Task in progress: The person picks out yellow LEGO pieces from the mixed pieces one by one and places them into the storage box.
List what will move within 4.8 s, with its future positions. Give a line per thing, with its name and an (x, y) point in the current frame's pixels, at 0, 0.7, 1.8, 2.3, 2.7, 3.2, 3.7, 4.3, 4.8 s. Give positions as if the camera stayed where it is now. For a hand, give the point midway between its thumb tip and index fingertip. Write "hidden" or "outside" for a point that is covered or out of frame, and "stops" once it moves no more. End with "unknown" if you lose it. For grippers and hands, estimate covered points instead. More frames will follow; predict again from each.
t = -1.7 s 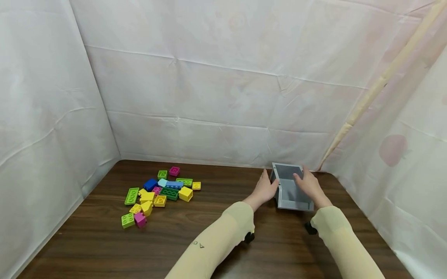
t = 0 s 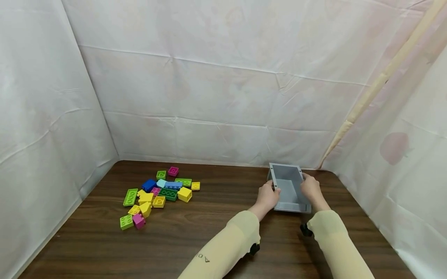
gray plastic storage box: (288, 188) (282, 190) (268, 195) (260, 196) (253, 198) (245, 199) (237, 200) (227, 201) (224, 201)
left hand: (277, 185) (269, 188) (255, 195) (246, 198) (239, 199) (230, 201) (221, 201) (210, 202) (207, 203)
right hand: (305, 178) (298, 180) (284, 183) (275, 185) (269, 186) (260, 186) (251, 187) (242, 190) (240, 190)

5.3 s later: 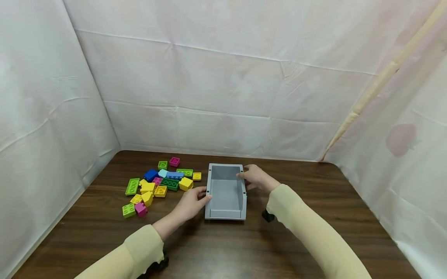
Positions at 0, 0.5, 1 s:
left hand: (208, 193) (208, 193) (201, 185)

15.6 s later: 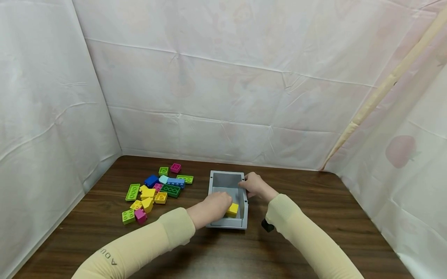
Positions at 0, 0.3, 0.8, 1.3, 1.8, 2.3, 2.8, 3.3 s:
left hand: (225, 211) (225, 212) (225, 212) (224, 212) (225, 211) (225, 207) (224, 201) (209, 198)

